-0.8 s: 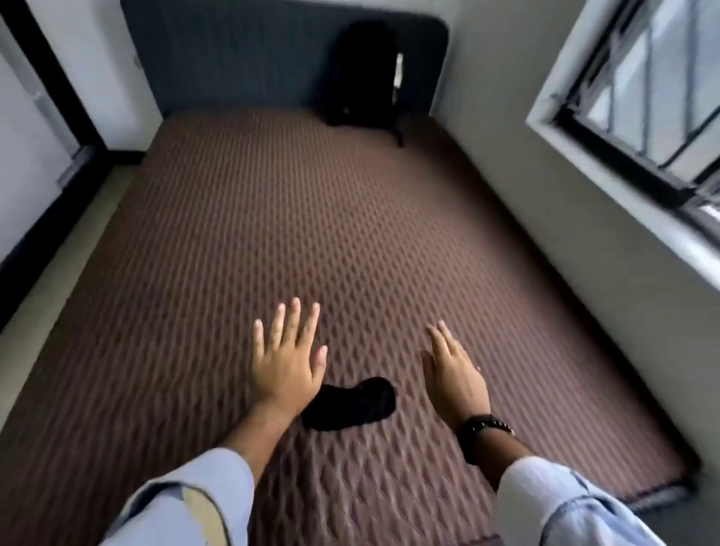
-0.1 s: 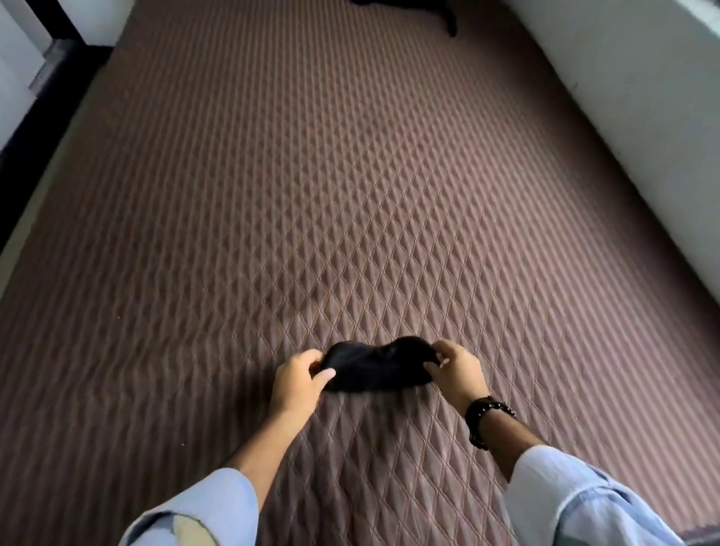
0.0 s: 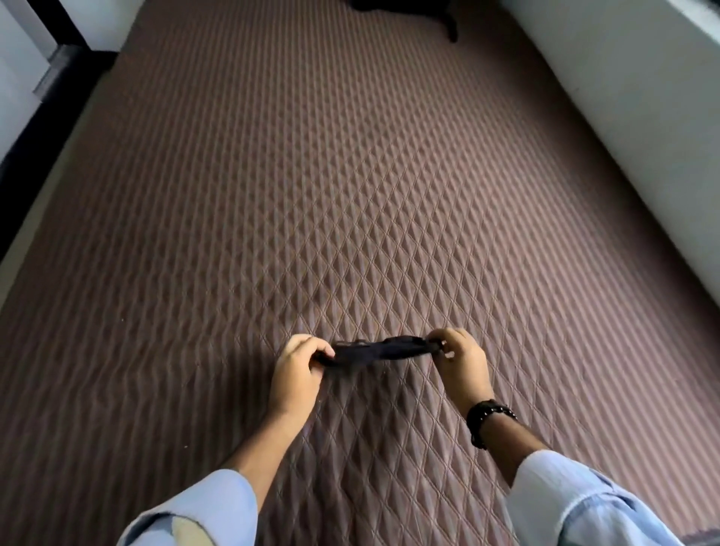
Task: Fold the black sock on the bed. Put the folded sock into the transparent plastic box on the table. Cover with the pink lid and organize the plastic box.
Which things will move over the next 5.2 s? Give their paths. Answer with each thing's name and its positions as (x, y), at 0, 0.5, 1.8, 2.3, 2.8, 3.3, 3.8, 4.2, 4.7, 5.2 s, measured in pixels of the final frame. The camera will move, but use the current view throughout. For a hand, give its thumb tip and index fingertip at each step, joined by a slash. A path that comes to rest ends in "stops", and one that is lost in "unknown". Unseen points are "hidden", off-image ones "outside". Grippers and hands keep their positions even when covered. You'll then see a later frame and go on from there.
black sock: (378, 351) (370, 392) (418, 401) outside hidden hidden hidden hidden hidden hidden
left hand: (313, 369)/(327, 357) (314, 411)/(337, 403) (407, 396)/(398, 386) outside unknown
right hand: (439, 356)/(429, 343) (402, 441)/(377, 400) (437, 406)/(438, 412) outside unknown

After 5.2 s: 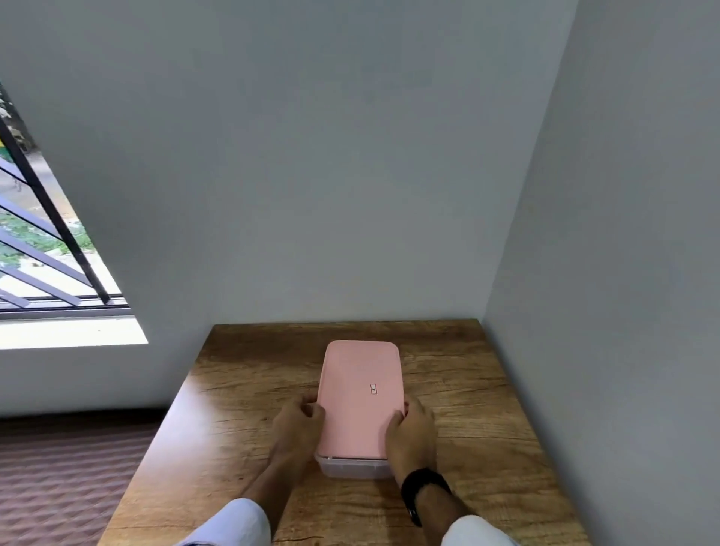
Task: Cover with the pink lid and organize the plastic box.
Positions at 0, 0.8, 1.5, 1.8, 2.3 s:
left hand: (317, 403)/(321, 393) (325, 396)/(319, 368) (331, 373)/(323, 345) (330, 372)/(321, 345) (327, 358)/(328, 336)
right hand: (400, 409)/(401, 400) (395, 376)/(397, 378) (391, 358)/(391, 342) (394, 350)/(392, 362) (392, 345)/(394, 360)

